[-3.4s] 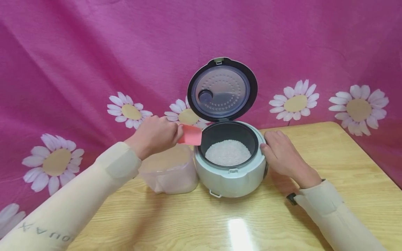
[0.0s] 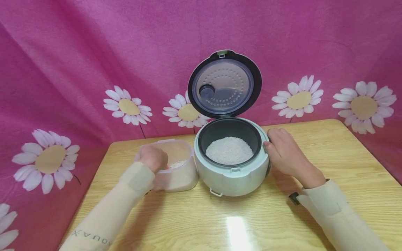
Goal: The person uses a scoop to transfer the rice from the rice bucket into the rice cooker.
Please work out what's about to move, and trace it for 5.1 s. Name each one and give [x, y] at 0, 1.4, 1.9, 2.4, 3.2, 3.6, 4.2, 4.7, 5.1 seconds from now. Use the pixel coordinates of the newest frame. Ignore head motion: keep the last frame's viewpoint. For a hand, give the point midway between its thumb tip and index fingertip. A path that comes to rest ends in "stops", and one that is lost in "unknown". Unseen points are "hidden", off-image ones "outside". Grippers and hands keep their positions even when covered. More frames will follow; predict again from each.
pink plastic rice scoop: [162, 172] hidden hidden [165, 170] [164, 173] [165, 173] [171, 172] [177, 167] [178, 162]

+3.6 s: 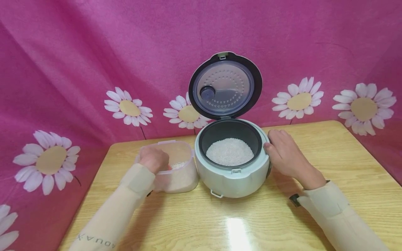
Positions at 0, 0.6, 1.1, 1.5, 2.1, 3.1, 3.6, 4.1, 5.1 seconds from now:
pink plastic rice scoop: [166, 174] [172, 173] [178, 168] [179, 163] [174, 155] [172, 136] [191, 131] [210, 134] [224, 138]
left hand: [166, 166] [172, 167] [173, 164] [176, 162] [166, 154] [161, 137] [179, 132] [198, 133] [215, 135]

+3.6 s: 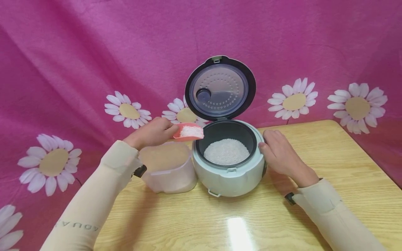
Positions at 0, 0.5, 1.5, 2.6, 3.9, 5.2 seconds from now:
pink plastic rice scoop: [188, 132] [207, 134] [220, 138] [223, 131] [169, 138] [159, 164]
left hand: [177, 134] [195, 134] [211, 136] [209, 125] [157, 139] [156, 158]

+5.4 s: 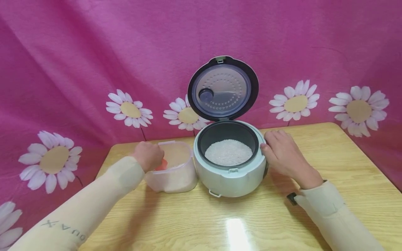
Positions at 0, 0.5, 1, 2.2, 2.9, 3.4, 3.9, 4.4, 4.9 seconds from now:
pink plastic rice scoop: [161, 165] [162, 168] [164, 170] [167, 170] [169, 171] [170, 173] stops
left hand: [159, 159] [161, 161] [165, 166] [165, 166] [166, 167] [168, 168] [170, 168] [172, 170] [173, 170]

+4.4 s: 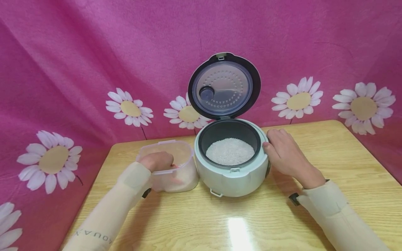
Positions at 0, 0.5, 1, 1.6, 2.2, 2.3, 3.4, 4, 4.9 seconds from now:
pink plastic rice scoop: [173, 173] [173, 173] [176, 173] [179, 165] [177, 158] [177, 157] [167, 144] [182, 129] [202, 129]
left hand: [173, 169] [174, 170] [176, 167] [175, 162] [169, 157] [168, 157] [155, 144] [169, 131] [189, 128]

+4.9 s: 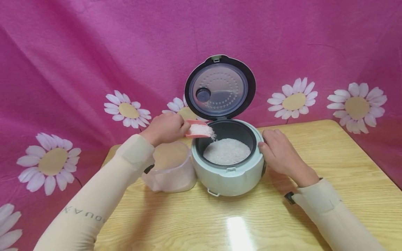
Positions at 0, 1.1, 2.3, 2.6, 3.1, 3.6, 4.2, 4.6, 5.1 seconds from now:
pink plastic rice scoop: [199, 130] [203, 122] [161, 142] [159, 150] [157, 163] [157, 165] [160, 169] [163, 172] [168, 176]
left hand: [186, 128] [191, 120] [150, 141] [148, 148] [151, 159] [156, 159] [159, 164] unknown

